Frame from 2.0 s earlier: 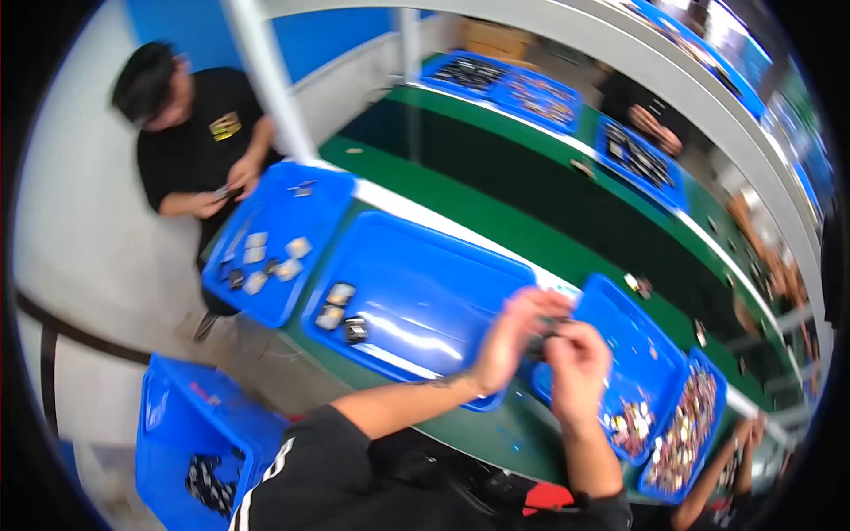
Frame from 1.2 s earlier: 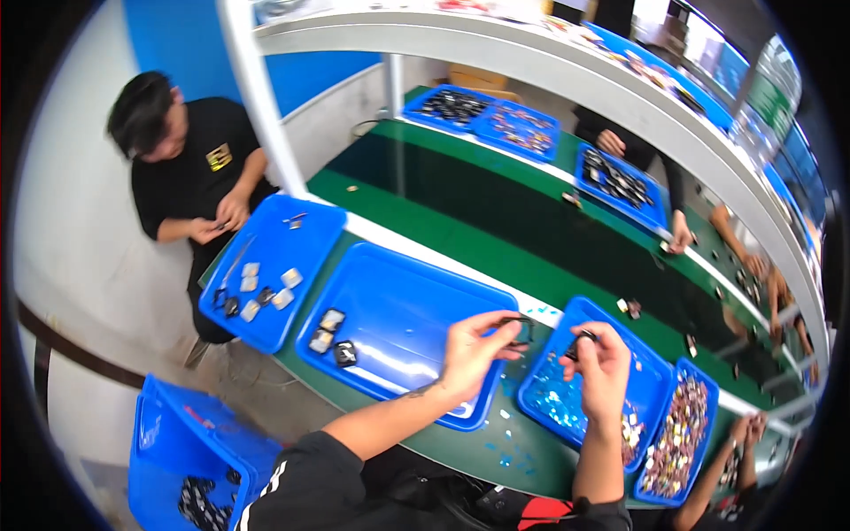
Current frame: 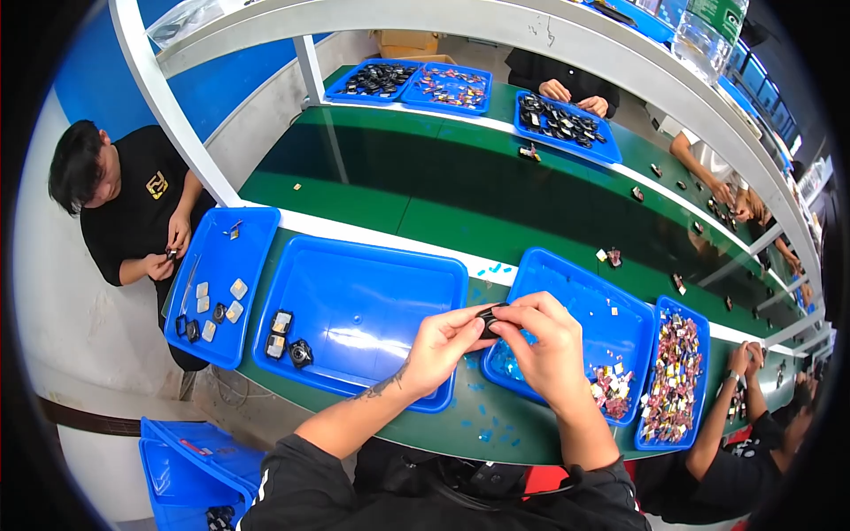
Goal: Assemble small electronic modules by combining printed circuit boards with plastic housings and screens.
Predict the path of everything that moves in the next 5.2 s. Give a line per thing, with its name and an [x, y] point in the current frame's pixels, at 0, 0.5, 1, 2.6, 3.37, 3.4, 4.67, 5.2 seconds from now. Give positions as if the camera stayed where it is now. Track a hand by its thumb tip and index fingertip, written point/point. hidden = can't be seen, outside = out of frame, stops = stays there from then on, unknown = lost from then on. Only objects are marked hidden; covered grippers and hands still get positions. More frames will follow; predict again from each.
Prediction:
black plastic module housing: [489, 323] [486, 327] [480, 331] hidden hidden hidden [516, 331] [467, 293]
red circuit board with battery: hidden hidden hidden hidden hidden hidden [544, 332] [486, 318]
left hand: [477, 319]/[495, 306] [471, 319]/[489, 311] [469, 323]/[480, 315] [526, 308]/[534, 281] [541, 330]/[531, 327] [540, 333]/[529, 330] [523, 331]/[530, 331] [461, 286]/[475, 282]
right hand: [500, 325]/[504, 311] [492, 326]/[497, 298] [488, 337]/[493, 323] [637, 353]/[639, 345] [548, 310]/[552, 310] [546, 312]/[550, 312] [541, 334]/[540, 328] [493, 325]/[492, 318]

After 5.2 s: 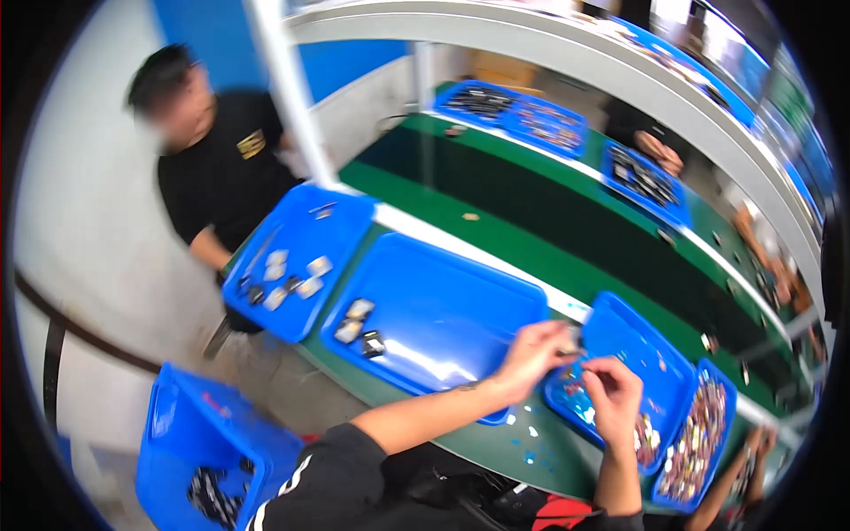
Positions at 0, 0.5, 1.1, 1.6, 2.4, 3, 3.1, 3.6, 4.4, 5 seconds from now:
black plastic module housing: [568, 341] [562, 353] [604, 336] [622, 337] [620, 330] [624, 328] [624, 331] [631, 359] [637, 360] [604, 339]
red circuit board with battery: [582, 370] [572, 375] [599, 352] [618, 352] [603, 358] [626, 348] [630, 351] [640, 371] [642, 362] [603, 344]
left hand: [567, 333]/[577, 332] [589, 350]/[592, 324] [572, 343]/[578, 328] [574, 355]/[582, 327] [569, 338]/[578, 315] [569, 354]/[586, 338] [572, 363]/[591, 348] [569, 384]/[580, 375] [577, 386]/[592, 342] [560, 376]/[573, 325]
right hand: [586, 379]/[588, 371] [588, 374]/[591, 369] [581, 355]/[586, 344] [587, 354]/[592, 348] [566, 376]/[594, 356] [592, 365]/[604, 347] [598, 366]/[603, 354] [598, 388]/[601, 383] [589, 387]/[618, 354] [619, 347]/[633, 317]

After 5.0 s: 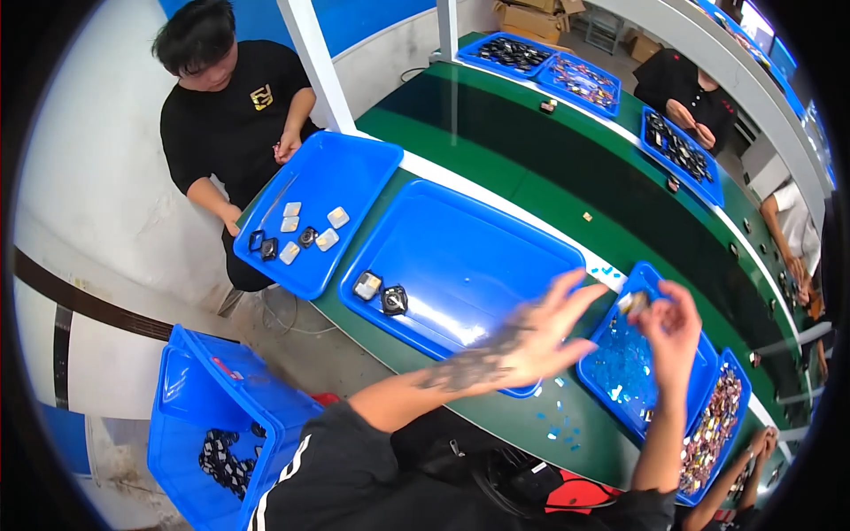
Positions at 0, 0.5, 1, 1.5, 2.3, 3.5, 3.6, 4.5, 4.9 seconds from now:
black plastic module housing: [636, 307] [706, 290] stops
red circuit board with battery: [635, 312] [704, 297] stops
black plastic module housing: [394, 300] [401, 299] [544, 328] [631, 372] [604, 352] [595, 341] [596, 342] [600, 344] [585, 344]
red circuit board with battery: hidden hidden [662, 407] [653, 390] [607, 376] [601, 365] [601, 366] [608, 368] [602, 375]
left hand: [584, 344]/[598, 289] [390, 315]/[392, 281] [526, 321]/[523, 303] [611, 397]/[642, 385] [599, 390]/[607, 378] [596, 371]/[601, 365] [595, 370]/[600, 366] [581, 343]/[601, 316] [568, 345]/[575, 308]
right hand: [643, 314]/[657, 283] [647, 243]/[658, 236] [655, 411]/[663, 403] [659, 384]/[661, 371] [614, 370]/[613, 374] [634, 359]/[641, 347] [635, 359]/[640, 338] [615, 379]/[613, 370] [612, 361]/[606, 342]

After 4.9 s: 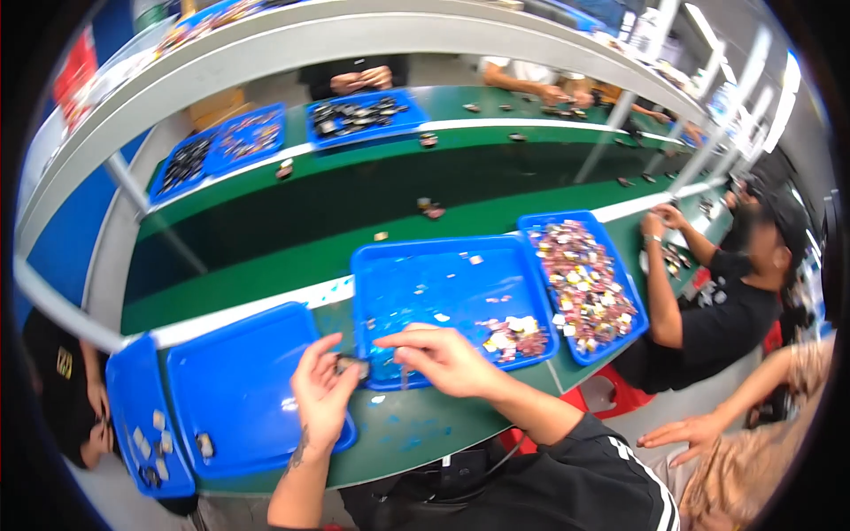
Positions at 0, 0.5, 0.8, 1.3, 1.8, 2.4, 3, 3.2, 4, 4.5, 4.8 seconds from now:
black plastic module housing: [352, 368] [390, 362] [420, 375] [435, 409] [387, 401] [384, 415] [401, 441] [413, 437] [405, 420] [406, 416] [401, 412]
red circuit board with battery: [404, 369] [397, 368] [426, 392] [442, 425] [416, 421] [408, 419] [400, 414] [407, 418] [403, 404] [402, 414] [397, 407]
left hand: [359, 369]/[339, 337] [393, 380]/[390, 345] [416, 395]/[419, 358] [426, 419]/[430, 386] [370, 407]/[367, 368] [389, 417]/[393, 402] [399, 432]/[404, 414] [406, 425]/[414, 412] [416, 426]/[406, 389] [416, 424]/[404, 386] [412, 415]/[380, 379]
right hand: [402, 352]/[381, 343] [410, 367]/[398, 354] [429, 381]/[427, 374] [443, 416]/[459, 409] [425, 435]/[424, 412] [416, 408]/[417, 391] [411, 424]/[413, 416] [423, 420]/[423, 409] [426, 406]/[426, 382] [434, 412]/[431, 394] [424, 409]/[411, 378]

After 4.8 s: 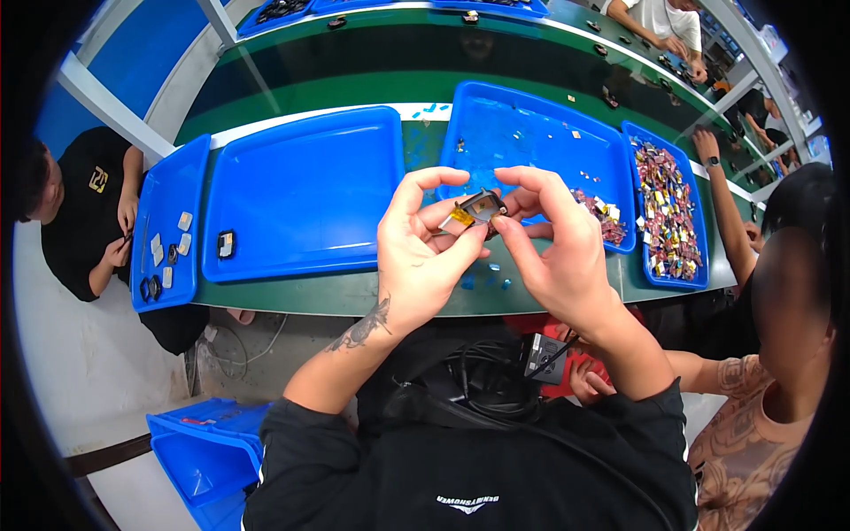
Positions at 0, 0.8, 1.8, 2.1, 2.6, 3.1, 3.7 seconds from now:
black plastic module housing: [482, 208] [458, 122] [511, 70] stops
red circuit board with battery: [473, 214] [457, 138] [525, 73] stops
black housing with silver screen: [226, 244] [226, 244] [255, 219] [394, 150] [392, 155] [399, 155] [402, 153]
left hand: [487, 225]/[466, 173] [425, 214]/[395, 155] [270, 217]/[264, 208] [412, 151]/[417, 134] [395, 152]/[399, 127] [404, 154]/[403, 132] [403, 153]/[406, 138]
right hand: [504, 221]/[507, 170] [469, 133]/[463, 99] [579, 169]/[578, 153] [579, 212]/[583, 197] [591, 166]/[598, 167] [594, 171]/[603, 176] [594, 171]/[604, 174]

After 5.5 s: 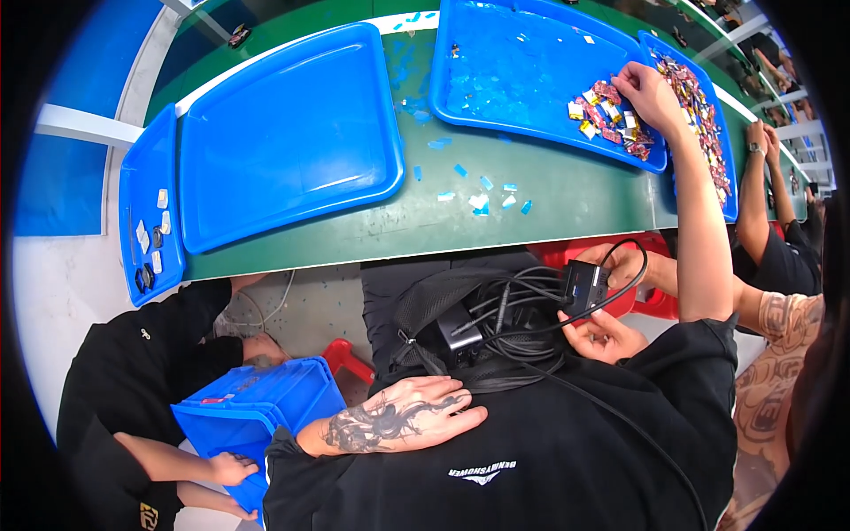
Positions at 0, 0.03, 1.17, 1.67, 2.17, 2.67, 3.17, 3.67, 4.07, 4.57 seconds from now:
black housing with silver screen: hidden hidden hidden hidden hidden hidden [439, 270] [422, 277] [407, 283] [387, 292]
black electronic box with cable: [583, 288] [583, 288] [583, 288] [583, 288] [521, 319] [489, 327] [530, 332] [474, 331] [474, 359] [476, 338]
left hand: [449, 424]/[483, 409] [450, 424]/[484, 409] [450, 419]/[478, 405] [443, 406]/[470, 392] [404, 378]/[421, 377] [415, 287]/[433, 270] [455, 292]/[455, 277] [436, 294]/[442, 271] [441, 298]/[451, 284] [406, 304]/[395, 289]
right hand: [613, 80]/[625, 86] [613, 79]/[624, 85] [611, 81]/[623, 85] [587, 234]/[597, 218] [554, 338]/[533, 288] [503, 358]/[502, 308] [501, 295]/[501, 283] [486, 322]/[487, 309] [482, 382]/[469, 334] [480, 365]/[473, 308]

